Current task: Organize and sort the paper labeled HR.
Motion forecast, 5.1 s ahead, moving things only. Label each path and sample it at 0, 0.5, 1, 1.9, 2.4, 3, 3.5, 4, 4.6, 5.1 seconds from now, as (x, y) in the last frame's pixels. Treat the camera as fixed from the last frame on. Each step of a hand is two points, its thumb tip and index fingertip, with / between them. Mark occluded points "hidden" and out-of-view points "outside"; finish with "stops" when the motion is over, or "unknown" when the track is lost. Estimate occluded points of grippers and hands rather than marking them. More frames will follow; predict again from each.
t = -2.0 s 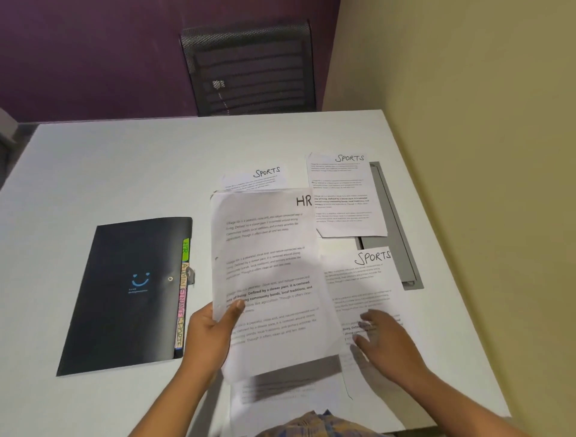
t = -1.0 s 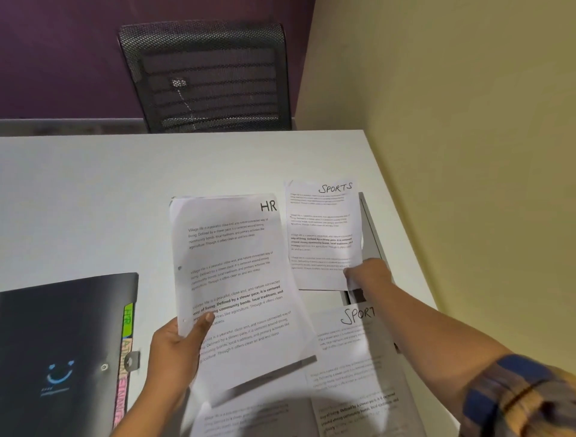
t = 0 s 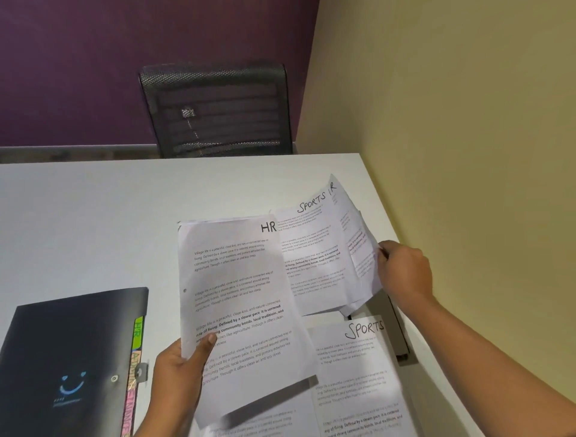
stack of papers labeled HR: (243, 314) (246, 335) (235, 364) (305, 363) (303, 434) (290, 436) (297, 407) (290, 430) (287, 411) (283, 418)
paper sheet labeled HR: (358, 248) (391, 250) (337, 418) (303, 422) outside outside (298, 425) outside (288, 423) (283, 418)
left hand: (213, 334)/(215, 333) (214, 358)/(216, 355) outside/(267, 420) outside/(243, 421) outside/(241, 414) (239, 429)/(231, 423) (256, 436)/(256, 421) (250, 436)/(236, 423) (250, 421)/(239, 401) outside/(233, 426)
right hand: (386, 250)/(381, 259) (462, 292)/(454, 286) (376, 425)/(367, 407) (338, 408)/(350, 387) (334, 433)/(339, 388) (331, 418)/(338, 429) (332, 402)/(331, 399) (317, 430)/(330, 431) (302, 429)/(314, 405) (323, 403)/(319, 408)

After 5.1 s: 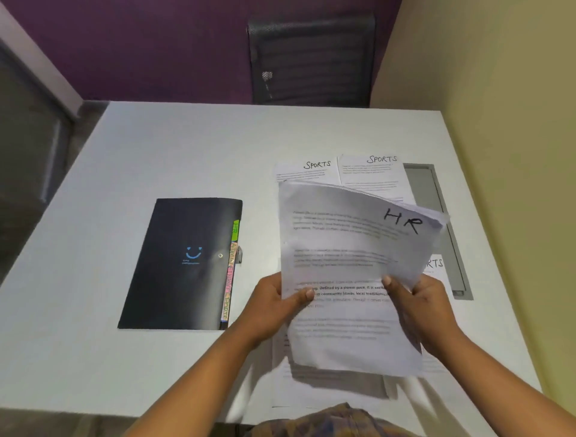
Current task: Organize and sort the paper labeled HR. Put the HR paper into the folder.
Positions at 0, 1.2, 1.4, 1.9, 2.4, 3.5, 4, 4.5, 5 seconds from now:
stack of papers labeled HR: (353, 278) (306, 287) (308, 288) (265, 259) (232, 254) (238, 289) hidden hidden hidden
paper sheet labeled HR: (353, 278) (306, 287) (308, 288) (265, 259) (232, 254) (238, 289) hidden hidden hidden
black folder with blue smiley: (184, 261) (184, 261) (178, 262) (168, 263) (169, 270) (204, 278) (196, 274) (202, 267) (202, 267)
left hand: (312, 288)/(315, 276) (222, 308)/(185, 278) (214, 306)/(187, 278) (164, 294)/(171, 298) (172, 301)/(182, 304) (222, 309)/(218, 299) (237, 294)/(217, 270) (213, 307)/(187, 269) (219, 289)/(196, 262)
right hand: (385, 276)/(381, 279) (329, 306)/(326, 302) (330, 304)/(328, 301) (295, 269)/(285, 271) (261, 260)/(262, 280) (228, 277)/(243, 280) (286, 284)/(280, 286) (269, 275)/(269, 279) (273, 273)/(274, 269)

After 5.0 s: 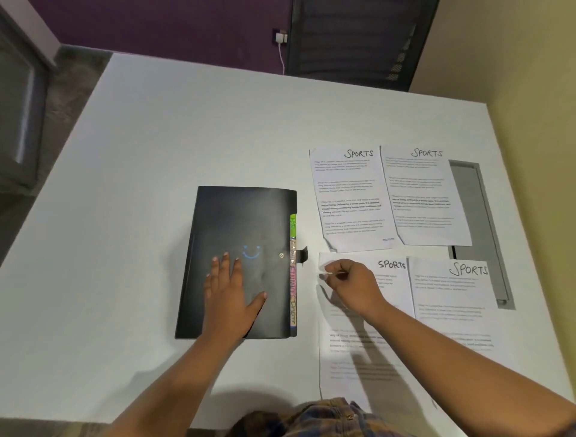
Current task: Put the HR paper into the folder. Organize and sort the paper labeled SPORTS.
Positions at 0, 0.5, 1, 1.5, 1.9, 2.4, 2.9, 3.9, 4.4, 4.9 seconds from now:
paper sheet labeled SPORTS: (367, 332) (367, 332) (380, 334) (382, 334) (363, 291) (418, 197) (455, 262) (324, 185) (301, 181) (250, 186)
paper sheet labeled SPORTS: (459, 320) (459, 320) (461, 336) (493, 327) (435, 331) (417, 303) (457, 279) (372, 226) (351, 226) (312, 240)
paper sheet labeled SPORTS: (423, 194) (423, 194) (423, 194) (423, 194) (423, 194) (423, 194) (423, 194) (424, 196) (441, 165) (366, 195)
left hand: (265, 290)/(237, 257) (354, 336)/(316, 326) (347, 338)/(343, 339) (342, 350)/(350, 351) (361, 328)/(367, 318) (368, 304)/(380, 296) (412, 269)/(427, 258) (342, 216)/(345, 211) (322, 218)/(323, 214) (280, 233)/(285, 227)
right hand: (326, 276)/(326, 271) (489, 329)/(483, 322) (502, 351)/(514, 343) (532, 351)/(529, 350) (467, 348)/(456, 338) (459, 330)/(457, 316) (485, 290)/(502, 279) (445, 210)/(470, 210) (462, 181)/(456, 184) (378, 218)/(399, 218)

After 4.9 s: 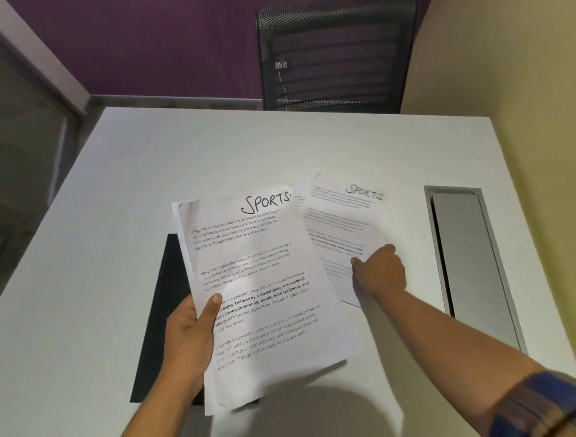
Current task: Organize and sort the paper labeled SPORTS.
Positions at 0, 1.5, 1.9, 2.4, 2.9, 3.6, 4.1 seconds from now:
paper sheet labeled SPORTS: (183, 248) (278, 292) (310, 210) (320, 217) (393, 231) (401, 321) (450, 197)
paper sheet labeled SPORTS: (263, 297) (295, 323) (288, 319) (289, 315) (391, 253) (397, 333) (440, 218)
paper sheet labeled SPORTS: (342, 234) (422, 402) (439, 395) outside (426, 408) (406, 421) (448, 339)
paper sheet labeled SPORTS: (301, 200) (313, 307) (325, 327) (317, 329) (397, 254) hidden hidden
left hand: (218, 296)/(225, 289) (316, 360)/(312, 337) (315, 361)/(313, 333) (313, 361)/(326, 335) (349, 359)/(359, 353) (354, 341)/(364, 338) (369, 313)/(377, 311)
right hand: (353, 261)/(380, 260) (457, 408)/(451, 381) (500, 416)/(505, 411) (465, 393)/(446, 356) (442, 364)/(447, 356) (435, 355)/(436, 333) (462, 312)/(468, 301)

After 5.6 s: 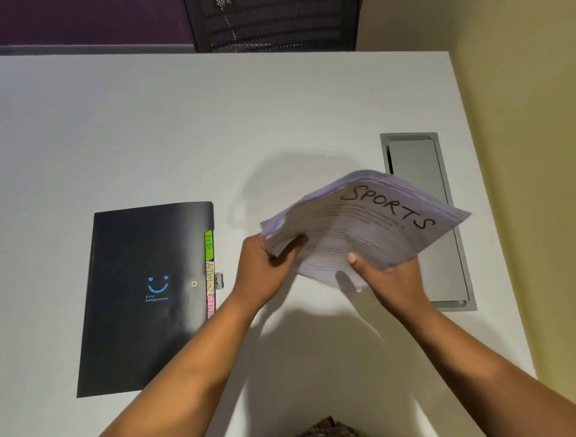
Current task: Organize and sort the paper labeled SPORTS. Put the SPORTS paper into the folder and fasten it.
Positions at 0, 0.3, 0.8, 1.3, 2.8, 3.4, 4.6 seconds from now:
black folder with blue smiley: (148, 293) (148, 293) (148, 293) (148, 293) (132, 292) (146, 289) (167, 291)
paper sheet labeled SPORTS: (356, 230) (332, 247) (337, 278) (344, 296) (331, 327) (317, 315) (263, 322)
left hand: (300, 238)/(306, 226) (293, 243)/(293, 245) (281, 273)/(294, 262) (278, 328)/(288, 326) (181, 358)/(148, 333) (157, 367)/(153, 312) (209, 359)/(190, 309)
right hand: (350, 255)/(359, 229) (357, 251)/(355, 245) (350, 276)/(356, 261) (378, 308)/(371, 307) (379, 344)/(369, 335) (370, 332)/(358, 330) (334, 299)/(331, 365)

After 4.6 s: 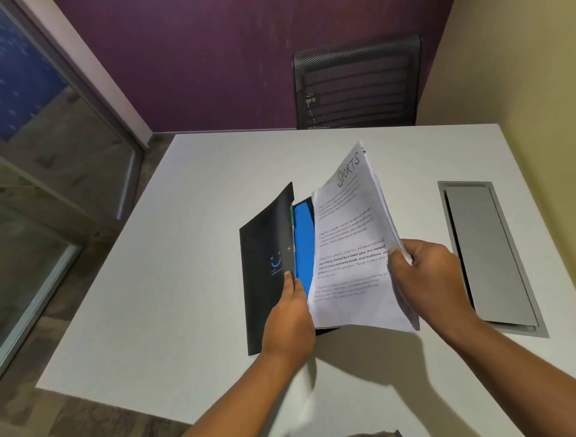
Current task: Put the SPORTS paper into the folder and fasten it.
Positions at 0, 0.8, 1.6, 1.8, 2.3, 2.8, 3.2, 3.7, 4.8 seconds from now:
black folder with blue smiley: (273, 268) (281, 270) (286, 260) (287, 258) (284, 256) (280, 254) (290, 252) (301, 250) (340, 254)
paper sheet labeled SPORTS: (356, 252) (337, 260) (331, 266) (326, 267) (325, 263) (314, 269) (325, 263) (330, 251) (380, 260)
left hand: (304, 307)/(294, 272) (324, 309)/(307, 270) (299, 320)/(293, 270) (303, 307)/(289, 269) (301, 319)/(291, 269) (295, 307)/(285, 266) (294, 321)/(288, 272) (299, 318)/(301, 272) (361, 310)/(358, 268)
right hand: (400, 244)/(399, 273) (366, 253)/(368, 276) (353, 255)/(351, 255) (342, 256)/(341, 248) (345, 264)/(344, 279) (340, 278)/(336, 280) (342, 248)/(348, 260) (315, 324)/(322, 324) (400, 293)/(416, 279)

